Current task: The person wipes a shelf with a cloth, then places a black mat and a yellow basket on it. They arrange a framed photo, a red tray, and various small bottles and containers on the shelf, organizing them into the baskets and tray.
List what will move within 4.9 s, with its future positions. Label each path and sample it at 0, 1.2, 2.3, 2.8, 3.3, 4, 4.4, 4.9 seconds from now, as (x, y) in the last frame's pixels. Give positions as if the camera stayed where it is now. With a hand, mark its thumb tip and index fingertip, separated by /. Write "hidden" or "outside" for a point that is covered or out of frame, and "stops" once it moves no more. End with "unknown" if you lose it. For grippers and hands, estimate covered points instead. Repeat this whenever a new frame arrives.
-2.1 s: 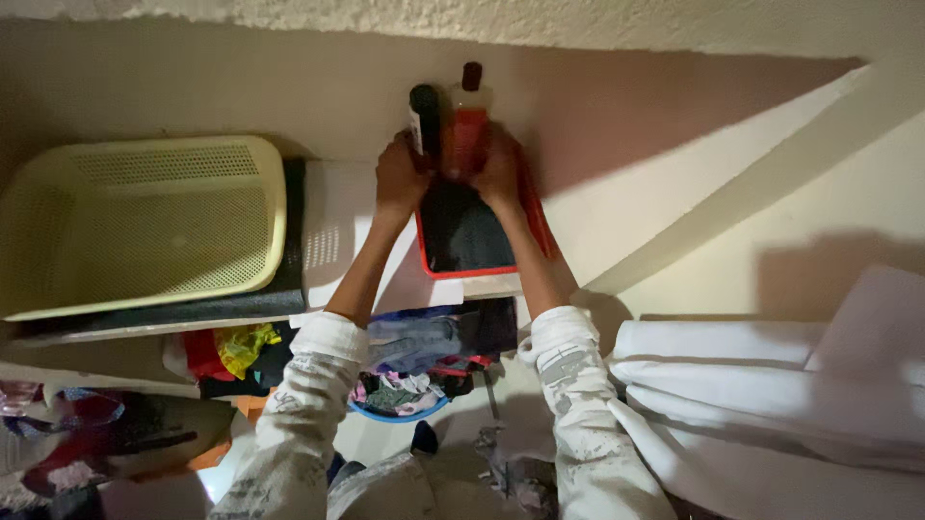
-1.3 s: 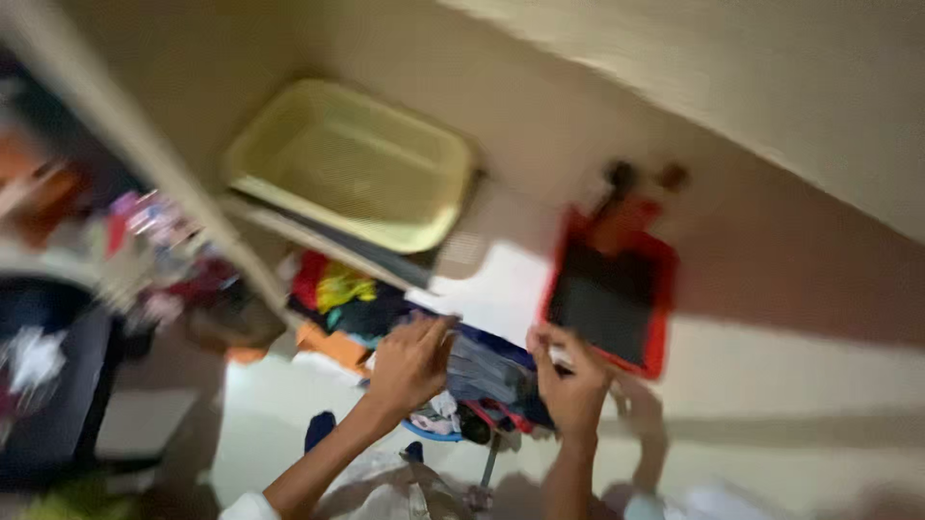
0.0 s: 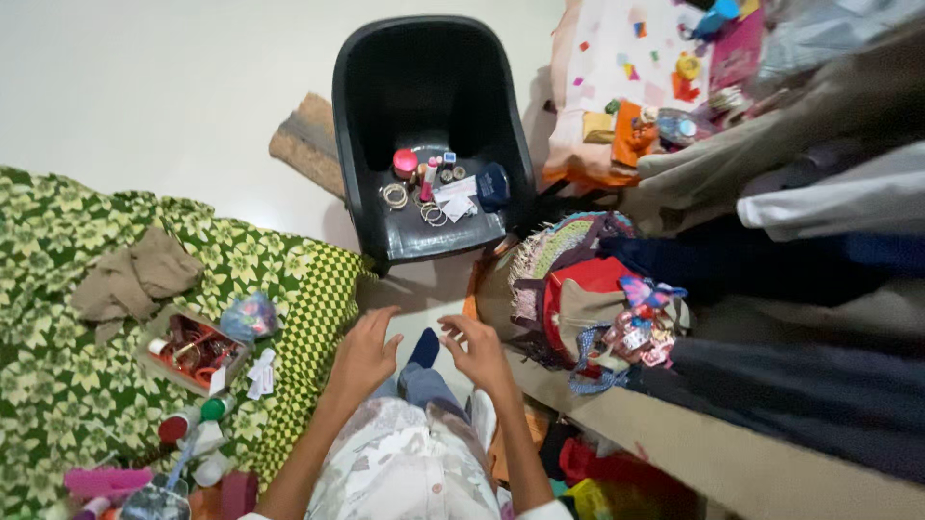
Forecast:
small blue and white box: (449, 157) (449, 157) (443, 151) (484, 166) (565, 305) outside outside outside
dark nail polish bottle with cream cap: hidden hidden hidden hidden (569, 270) outside outside outside
left hand: (397, 337)/(393, 308) (414, 191)/(414, 171) (399, 197)/(401, 184) (438, 189)/(445, 175) (537, 275)/(565, 274) outside outside outside
right hand: (441, 339)/(441, 320) (444, 161)/(435, 138) (447, 150)/(439, 137) (491, 151)/(488, 145) (579, 298)/(585, 294) outside outside outside

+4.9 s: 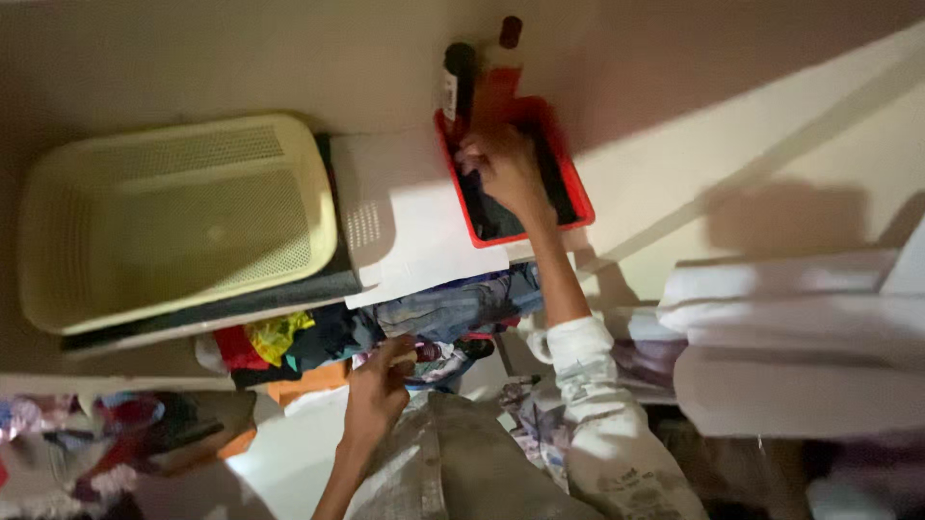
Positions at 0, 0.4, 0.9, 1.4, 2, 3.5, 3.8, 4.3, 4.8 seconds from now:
dark nail polish bottle with cream cap: (419, 352) (424, 381) (386, 362) (386, 345) (533, 178) (526, 105) (526, 105) hidden hidden
left hand: (395, 381)/(411, 341) (406, 417)/(411, 373) (371, 401)/(374, 361) (374, 370)/(368, 334) (456, 326)/(420, 273) (378, 392)/(362, 363) (381, 387)/(365, 363) (363, 432)/(342, 411) outside
right hand: (471, 154)/(468, 151) (540, 132)/(540, 116) (523, 113)/(520, 113) (522, 142)/(528, 133) (504, 189)/(512, 178) (473, 167)/(467, 134) (474, 153)/(466, 131) (471, 181)/(494, 156) (257, 443)/(267, 439)

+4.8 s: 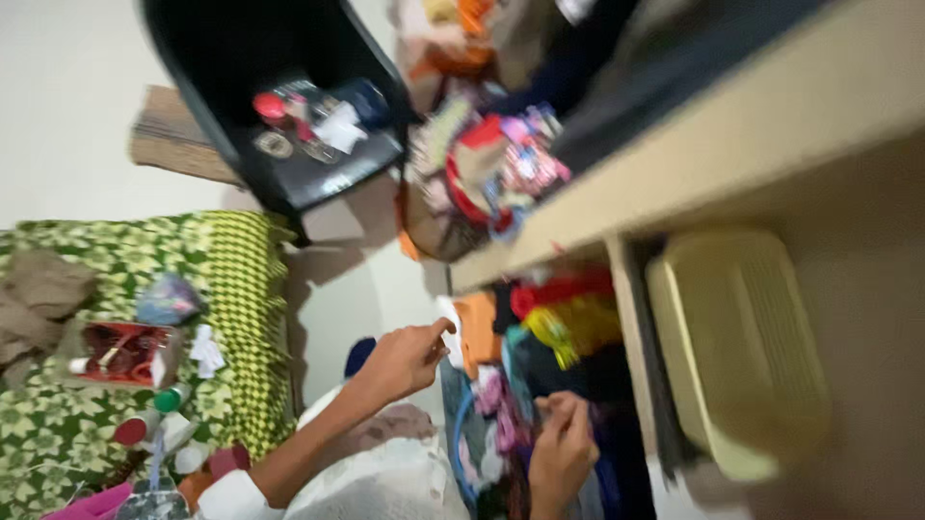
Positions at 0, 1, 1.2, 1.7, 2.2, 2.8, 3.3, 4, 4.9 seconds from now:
pink and white tube bottle: (301, 121) (301, 121) (301, 121) (315, 124) (337, 138) (343, 121) (393, 167) hidden hidden
white jar with red lid: (270, 107) (270, 107) (270, 107) (280, 109) (278, 128) (273, 114) (363, 115) (445, 279) (463, 469)
small bottle with pale pink cap: hidden (298, 82) (298, 82) (298, 82) (298, 82) (328, 70) (407, 83) (489, 275) (539, 514)
left hand: (438, 351)/(448, 329) (318, 173)/(311, 166) (302, 143)/(297, 136) (280, 96)/(269, 65) (279, 108)/(276, 88) (268, 77)/(259, 54) (360, 82)/(376, 58) (440, 241)/(503, 274) (483, 503)/(536, 507)
right hand: (566, 396)/(557, 396) (365, 127)/(366, 126) (326, 105)/(334, 104) (290, 98)/(293, 83) (309, 86)/(304, 72) (328, 74)/(332, 76) (399, 82)/(408, 87) (476, 269)/(486, 286) (531, 512)/(551, 518)

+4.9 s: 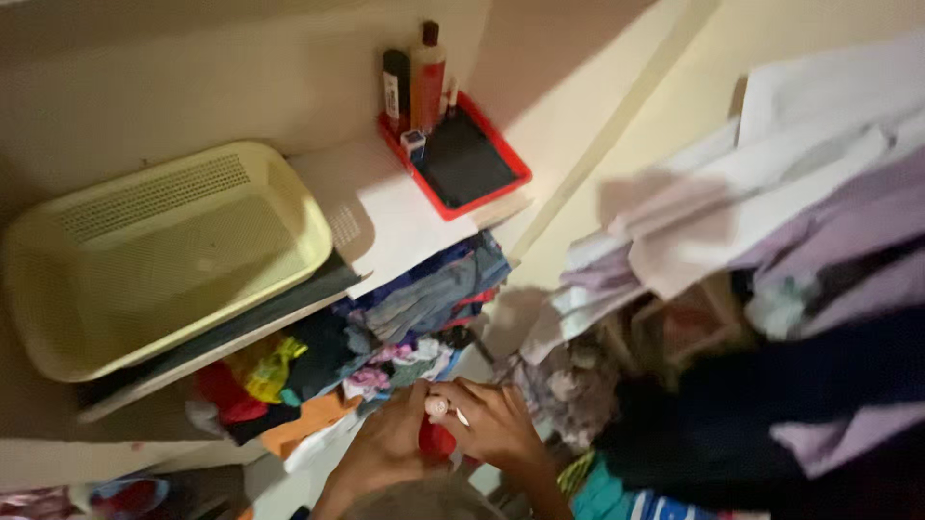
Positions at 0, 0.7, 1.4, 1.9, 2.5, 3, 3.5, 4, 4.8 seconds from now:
pink and white tube bottle: hidden (487, 155) (467, 151) (469, 150) (470, 135) (457, 118) (451, 110) stops
white jar with red lid: (437, 438) (429, 335) (434, 322) (431, 329) (427, 335) (432, 329) (435, 325) (444, 277) (499, 161)
small bottle with pale pink cap: (437, 406) hidden hidden hidden hidden hidden hidden (473, 99) (473, 99)
left hand: (448, 462)/(434, 397) (449, 349)/(416, 294) (458, 329)/(413, 291) (454, 326)/(413, 298) (449, 335)/(409, 307) (454, 328)/(414, 298) (459, 332)/(419, 293) (469, 290)/(425, 237) (484, 243)/(458, 209)
right hand: (438, 415)/(436, 392) (479, 111)/(485, 112) (465, 104)/(468, 105) (463, 104)/(463, 103) (455, 99)/(482, 61) (449, 136)/(453, 96) (460, 118)/(458, 106) (481, 211)/(464, 173) (491, 179)/(510, 129)

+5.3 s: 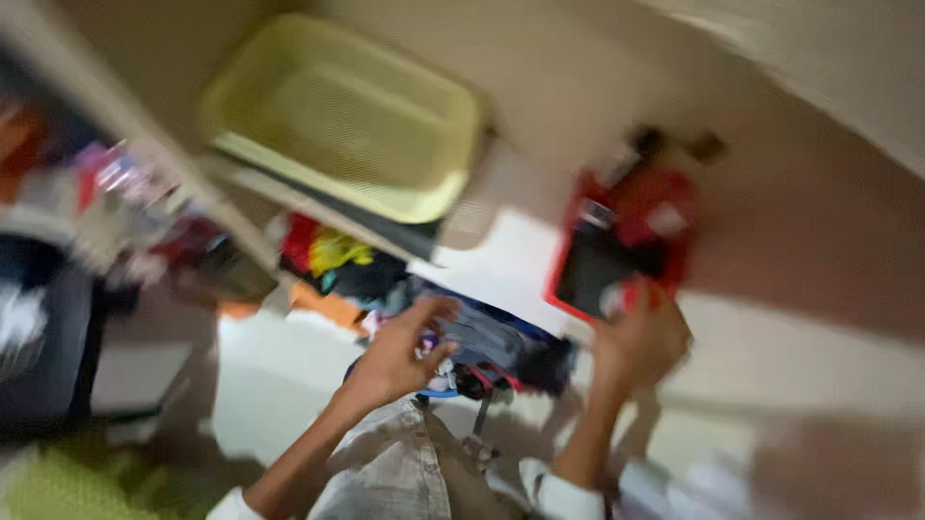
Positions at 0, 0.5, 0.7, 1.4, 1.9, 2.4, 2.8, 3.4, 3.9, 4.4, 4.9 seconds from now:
white jar with red lid: (632, 299) hidden hidden hidden hidden hidden hidden hidden hidden hidden (649, 305)
small glass jar with silver lid: hidden outside outside outside outside outside outside outside outside outside (69, 244)
small round jar with copper rim: hidden outside outside outside outside outside outside outside outside (1, 226) (83, 242)
left hand: (455, 349)/(454, 308) (270, 386)/(260, 355) (158, 390)/(142, 361) outside outside outside outside outside outside outside (48, 264)/(89, 239)
right hand: (609, 312)/(639, 285) (459, 299)/(473, 289) (283, 333)/(284, 314) outside (19, 335)/(15, 332) outside outside outside outside outside (50, 236)/(84, 229)

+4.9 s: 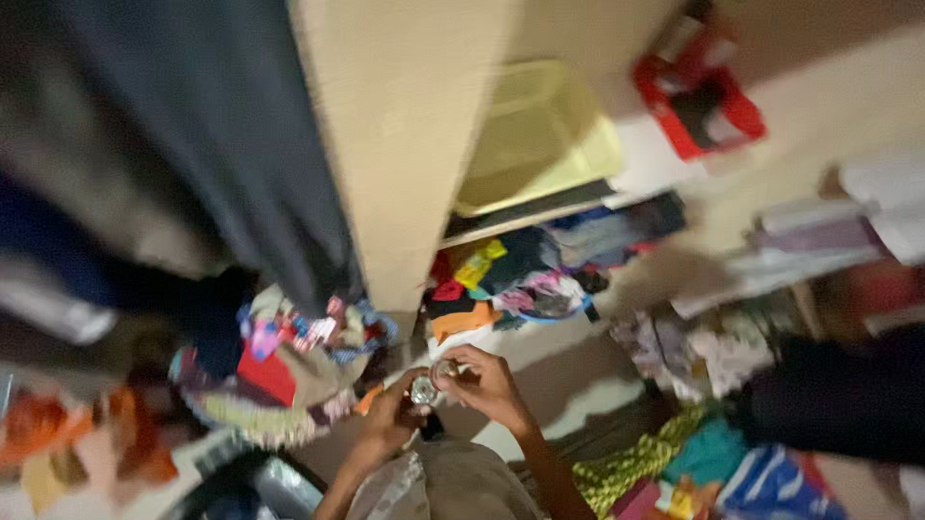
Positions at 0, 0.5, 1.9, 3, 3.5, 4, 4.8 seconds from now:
small glass jar with silver lid: (422, 389) (580, 334) (680, 205) (696, 92) (701, 99) stops
small round jar with copper rim: (445, 373) (638, 342) (688, 94) (698, 85) stops
left hand: (428, 410)/(429, 374) (593, 350)/(591, 320) (697, 213)/(679, 187) (706, 108)/(711, 93) (699, 47)/(686, 22) (706, 49)/(696, 29) (705, 53)/(690, 34)
right hand: (447, 379)/(446, 361) (642, 345)/(646, 330) (693, 103)/(690, 98) (803, 141)/(802, 129) (816, 137)/(813, 126) (810, 147)/(805, 141) (804, 148)/(799, 140)

